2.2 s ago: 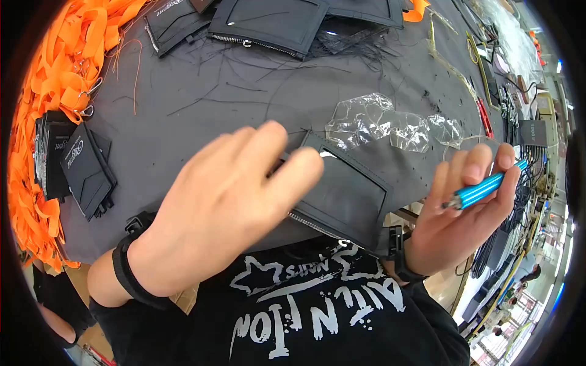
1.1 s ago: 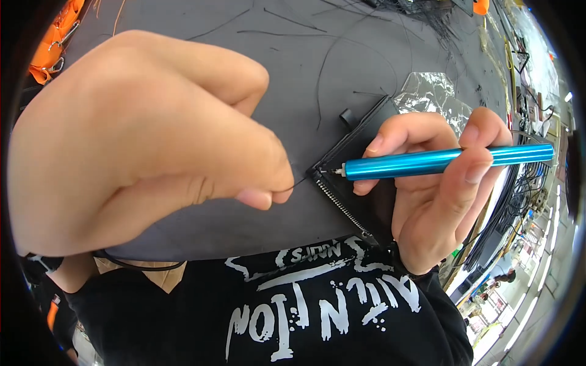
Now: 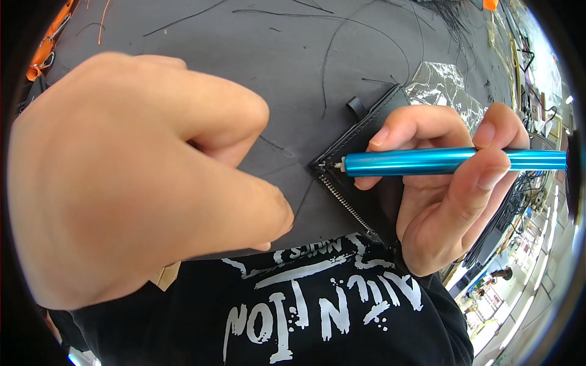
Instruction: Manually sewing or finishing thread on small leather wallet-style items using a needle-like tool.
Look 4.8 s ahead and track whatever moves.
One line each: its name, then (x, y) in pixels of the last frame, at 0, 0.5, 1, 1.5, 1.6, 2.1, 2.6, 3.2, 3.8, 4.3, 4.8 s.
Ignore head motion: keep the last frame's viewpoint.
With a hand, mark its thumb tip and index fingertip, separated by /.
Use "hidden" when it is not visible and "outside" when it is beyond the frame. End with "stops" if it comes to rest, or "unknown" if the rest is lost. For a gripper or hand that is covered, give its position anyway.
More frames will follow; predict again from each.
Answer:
blue thread-burning pen: (453, 161) (466, 155) (490, 118) (487, 114) (488, 114) (499, 144) (508, 158) (484, 124) (479, 120) (485, 136) (495, 158)
black zippered card wallet: (369, 169) (376, 159) (391, 168) (392, 164) (394, 164) (413, 162) (413, 162) (373, 33) (386, 97) (323, 9) hidden
left hand: (224, 238)/(253, 206) (148, 71)/(183, 41) (354, 53)/(396, 52) outside outside (305, 120)/(414, 55) (234, 110)/outside (312, 100)/(366, 81) (330, 100)/(389, 63) unknown
right hand: (525, 200)/(476, 134) (516, 128)/(482, 111) (515, 117)/(495, 86) (513, 108)/(488, 86) (514, 108)/(489, 86) (525, 139)/(516, 120) (535, 155)/(524, 140) (515, 118)/(489, 97) (509, 106)/(480, 93) (517, 120)/(494, 99) (520, 142)/(503, 135)

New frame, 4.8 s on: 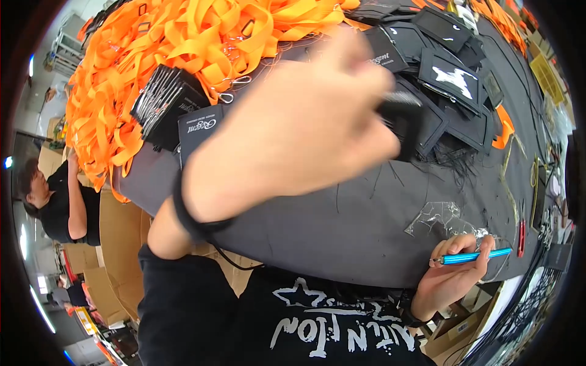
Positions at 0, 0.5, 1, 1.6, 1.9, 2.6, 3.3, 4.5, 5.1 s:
blue thread-burning pen: (472, 257) (467, 254) (468, 255) (482, 272) (489, 291) (443, 250) (435, 246) (464, 236) (459, 221)
black zippered card wallet: (396, 124) (205, 133) stops
black zippered card wallet: (327, 75) (327, 75) (332, 71) (381, 137) (422, 228) (419, 219) stops
left hand: (354, 120)/(357, 95) (206, 111)/(185, 86) (339, 68)/(291, 62) (389, 119)/(391, 92) (421, 184)/(439, 172) (351, 223)/(365, 220) (353, 225)/(375, 221) (418, 210)/(406, 192) (399, 182)/(390, 179)
right hand: (493, 245)/(481, 242) (487, 245)/(476, 234) (484, 246)/(474, 238) (503, 265)/(492, 260) (508, 289)/(503, 281) (465, 241)/(453, 233) (455, 239)/(448, 230) (492, 231)/(479, 218) (484, 219)/(470, 213)

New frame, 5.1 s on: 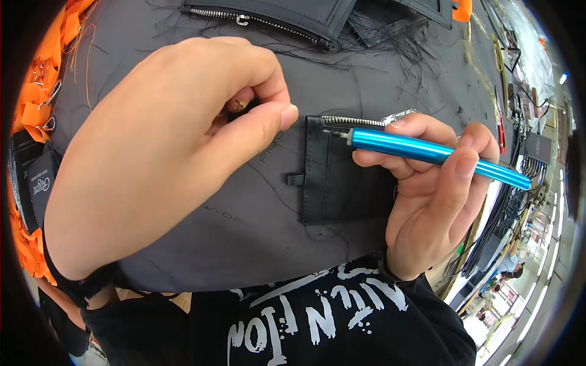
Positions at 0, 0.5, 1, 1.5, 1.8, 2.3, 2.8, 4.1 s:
blue thread-burning pen: (440, 155) (451, 165) (422, 157) (418, 151) (417, 154) (416, 152) (418, 154) (495, 215)
black zippered card wallet: (354, 174) (348, 177) (337, 180) (336, 177) (337, 178) (337, 177) (340, 177) (260, 158)
left hand: (292, 115)/(271, 117) (314, 143)/(287, 143) (257, 155)/(253, 161) (263, 151)/(261, 154) (271, 163)/(271, 162) (260, 174)/(265, 173) (256, 195)/(258, 193) (161, 202)/(193, 87)
right hand: (489, 153)/(454, 135) (496, 156)/(476, 129) (487, 162)/(444, 124) (481, 155)/(442, 123) (475, 156)/(441, 125) (477, 155)/(442, 124) (474, 157)/(439, 129) (522, 207)/(516, 189)

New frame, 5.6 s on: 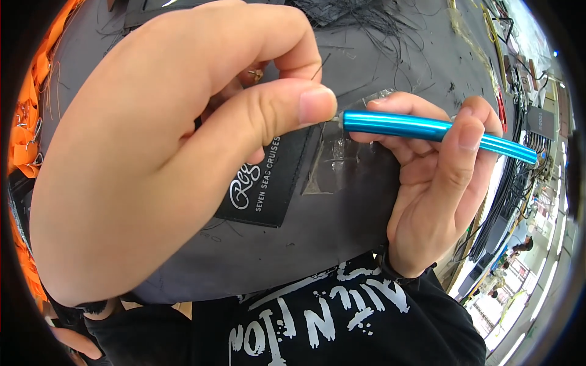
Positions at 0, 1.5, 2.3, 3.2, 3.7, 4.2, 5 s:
blue thread-burning pen: (440, 131) (461, 169) (453, 158) (441, 155) (466, 177) (456, 204) (424, 199)
black zippered card wallet: (266, 174) (271, 80) (309, 158) (288, 183) (279, 154) (340, 156) (335, 140)
left hand: (341, 92)/(288, 104) (287, 195)/(318, 162) (327, 164)/(305, 146) (315, 165)/(283, 143) (196, 74)/(177, 85) (274, 207)/(228, 198) (231, 216)/(226, 206)
right hand: (494, 127)/(454, 96) (492, 135)/(464, 132) (490, 141)/(464, 108) (474, 133)/(441, 116) (500, 152)/(474, 127) (500, 172)/(472, 162) (482, 202)/(437, 150)

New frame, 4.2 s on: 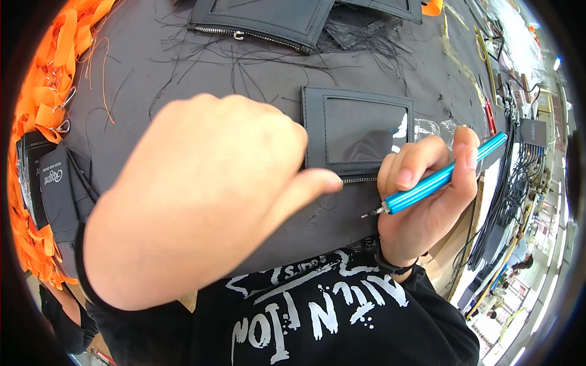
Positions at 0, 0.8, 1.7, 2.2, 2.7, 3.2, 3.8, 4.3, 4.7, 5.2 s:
blue thread-burning pen: (444, 177) (417, 161) (415, 159) (416, 158) (432, 161) (440, 148) (426, 139) (426, 139) (438, 156) (426, 142)
black zippered card wallet: (357, 135) (354, 123) (355, 122) (358, 123) (361, 126) (372, 157) (368, 159) (368, 160) (371, 156) (367, 162)
left hand: (307, 173)/(271, 163) (272, 178)/(268, 171) (299, 189)/(294, 178) (295, 194)/(289, 181) (298, 95)/(318, 63) (319, 127)/(316, 119) (301, 97)/(295, 88) (289, 92)/(303, 79) (251, 111)/(324, 106) (180, 67)/(181, 51)
right hand: (477, 149)/(453, 143) (455, 151)/(423, 130) (457, 148)/(426, 126) (452, 147)/(421, 128) (473, 142)/(441, 125) (477, 130)/(448, 118) (453, 123)/(429, 115) (454, 125)/(428, 114) (469, 140)/(444, 123) (452, 134)/(431, 110)

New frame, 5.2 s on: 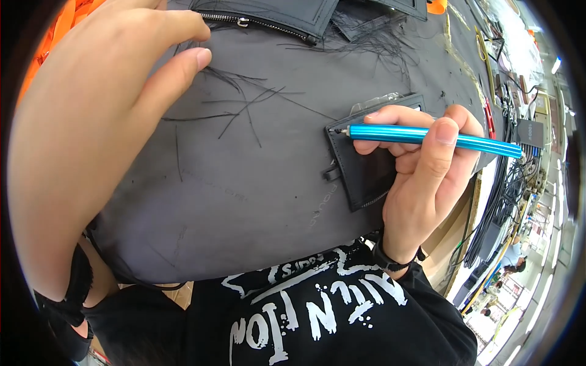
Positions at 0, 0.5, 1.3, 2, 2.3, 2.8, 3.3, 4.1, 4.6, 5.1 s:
blue thread-burning pen: (435, 137) (442, 141) (494, 167) (489, 158) (487, 158) (485, 156) (489, 162) (484, 159) (487, 163) (485, 168)
black zippered card wallet: (375, 156) (377, 155) (160, 60) (62, 173) (77, 168) (69, 173) hidden hidden hidden hidden
small stack of black wallets: (72, 183) (72, 183) (72, 183) (72, 183) (82, 200) (70, 206) (38, 177) (39, 208) (40, 195) (46, 217)
left hand: (185, 50)/(185, 35) (188, 61)/(182, 36) (60, 134)/(78, 64) (63, 184)/(55, 201) (81, 191)/(54, 189) (76, 197)/(44, 193) unknown
right hand: (461, 130)/(439, 106) (470, 131)/(447, 106) (508, 157)/(496, 155) (501, 150)/(491, 139) (498, 150)/(486, 148) (497, 148)/(486, 141) (499, 156)/(488, 149) (494, 151)/(481, 150) (498, 157)/(486, 151) (500, 160)/(489, 157)

